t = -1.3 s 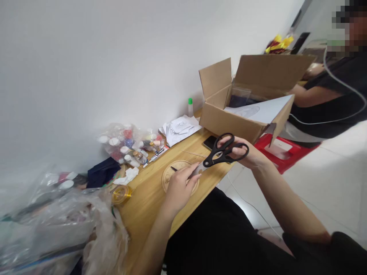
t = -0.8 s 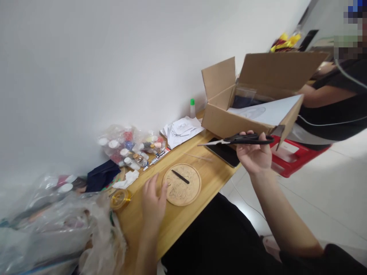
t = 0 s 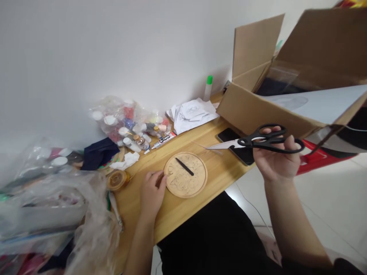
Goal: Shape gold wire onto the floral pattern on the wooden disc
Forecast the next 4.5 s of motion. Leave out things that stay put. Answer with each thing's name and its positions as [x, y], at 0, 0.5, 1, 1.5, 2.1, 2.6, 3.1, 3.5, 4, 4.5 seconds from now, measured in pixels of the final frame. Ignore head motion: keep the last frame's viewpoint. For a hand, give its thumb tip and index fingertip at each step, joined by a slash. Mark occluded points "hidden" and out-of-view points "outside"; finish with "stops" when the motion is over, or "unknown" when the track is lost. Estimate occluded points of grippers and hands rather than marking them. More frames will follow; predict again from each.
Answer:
black-handled scissors: [252, 142] [249, 149] [246, 147] [243, 146] [234, 142] [230, 130] [229, 114] [227, 135] [219, 149] [217, 148]
left hand: [165, 175]/[165, 173] [164, 176]/[165, 172] [164, 175]/[165, 172] [165, 174]/[164, 169] [215, 170]/[218, 164] [223, 165]/[216, 151] [211, 164]/[213, 164] [213, 160]/[212, 155] [213, 161]/[213, 156] [213, 163]/[211, 163]
right hand: [291, 133]/[282, 130] [289, 133]/[270, 126] [287, 131]/[263, 124] [277, 122]/[259, 122] [258, 112]/[238, 116] [217, 114]/[223, 111] [221, 109]/[225, 104] [231, 143]/[235, 130] [231, 161]/[227, 149] [233, 157]/[233, 146]

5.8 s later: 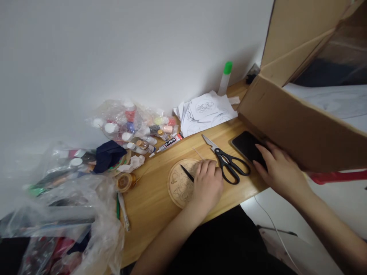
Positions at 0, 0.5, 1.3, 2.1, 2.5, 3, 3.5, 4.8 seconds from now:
black-handled scissors: [224, 158] [224, 158] [219, 154] [229, 160] [229, 160] [228, 159] [227, 158] [209, 156]
black tweezers: [188, 173] [188, 173] [188, 173] [188, 173] [188, 173] [188, 173] [188, 173] [185, 156]
clear plastic pipette: [198, 153] [198, 153] [198, 153] [198, 149] [188, 150] [181, 151] [180, 145] [180, 145]
left hand: [221, 177]/[220, 172] [213, 174]/[218, 170] [166, 174]/[167, 171] [168, 177]/[170, 176] [169, 177]/[171, 176] [168, 178]/[171, 177] [168, 179]/[170, 176] [165, 176]/[169, 172]
right hand: [256, 159]/[257, 145] [247, 157]/[257, 140] [217, 157]/[218, 145] [199, 151]/[203, 151] [191, 152]/[191, 151] [192, 161]/[192, 156] [223, 165]/[222, 159] [180, 152]/[169, 148]

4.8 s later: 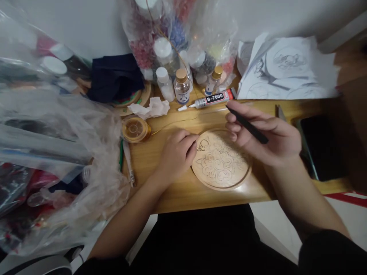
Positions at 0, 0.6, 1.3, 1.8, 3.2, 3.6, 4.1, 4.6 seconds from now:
black tweezers: [248, 125] [243, 135] [233, 150] stops
left hand: [195, 142]/[200, 138] [199, 155]/[205, 149] [200, 154]/[206, 148] [195, 144]/[197, 136] [196, 148]/[203, 143] stops
right hand: [249, 117]/[223, 104] [232, 124]/[217, 133] [214, 150]/[214, 145] [214, 148]/[214, 145] [217, 149]/[211, 142] [218, 150]/[210, 146] [219, 151]/[211, 147] [220, 152]/[211, 149]

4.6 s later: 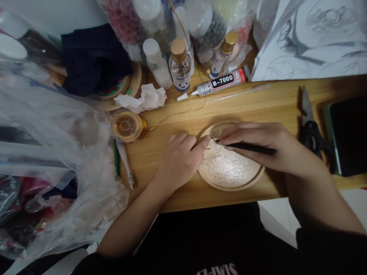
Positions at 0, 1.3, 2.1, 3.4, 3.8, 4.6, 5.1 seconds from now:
black tweezers: [246, 147] [247, 138] [246, 137] [245, 135] [249, 132] [255, 123] [253, 124]
left hand: [201, 145]/[209, 139] [200, 145]/[209, 138] [200, 145]/[209, 138] [201, 145]/[208, 139] [199, 145]/[207, 135] [207, 155]/[217, 143] [212, 154]/[218, 144]
right hand: [231, 152]/[220, 149] [228, 147]/[220, 143] [228, 146]/[222, 141] [226, 142]/[220, 136] [227, 137]/[224, 130] [240, 121]/[231, 113] [239, 121]/[229, 113]

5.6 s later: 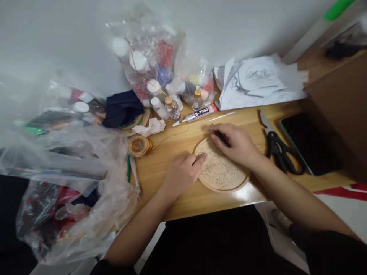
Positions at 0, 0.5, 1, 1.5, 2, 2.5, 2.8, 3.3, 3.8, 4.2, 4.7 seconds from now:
black tweezers: [222, 137] [221, 137] [224, 163] [223, 167] [222, 167] [224, 174] [231, 171] [231, 168] [228, 166] stops
right hand: [213, 136]/[206, 130] [214, 135]/[207, 130] [226, 164]/[217, 152] [225, 166]/[216, 156] [224, 168]/[216, 154] [229, 169]/[220, 160] [230, 169]/[225, 161] [227, 169]/[223, 152] [228, 167]/[221, 147] [224, 165]/[221, 149] [224, 165]/[220, 149]

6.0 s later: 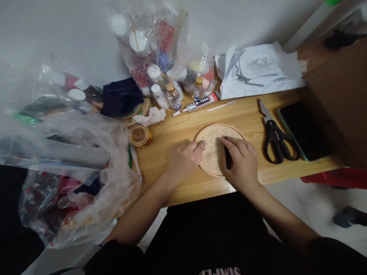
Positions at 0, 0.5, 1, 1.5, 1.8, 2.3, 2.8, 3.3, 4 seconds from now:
left hand: [198, 149]/[204, 143] [196, 150]/[201, 141] [195, 153]/[199, 144] [195, 152]/[199, 146] [196, 157]/[200, 148] [188, 131]/[192, 124] [198, 118]/[198, 118] [196, 117]/[196, 117] [182, 125]/[180, 120]
right hand: [223, 153]/[220, 139] [222, 152]/[220, 139] [222, 153]/[219, 139] [222, 154]/[220, 139] [226, 155]/[219, 141] [237, 151]/[220, 143] [235, 151]/[219, 147] [232, 154]/[219, 149] [232, 153]/[217, 146]

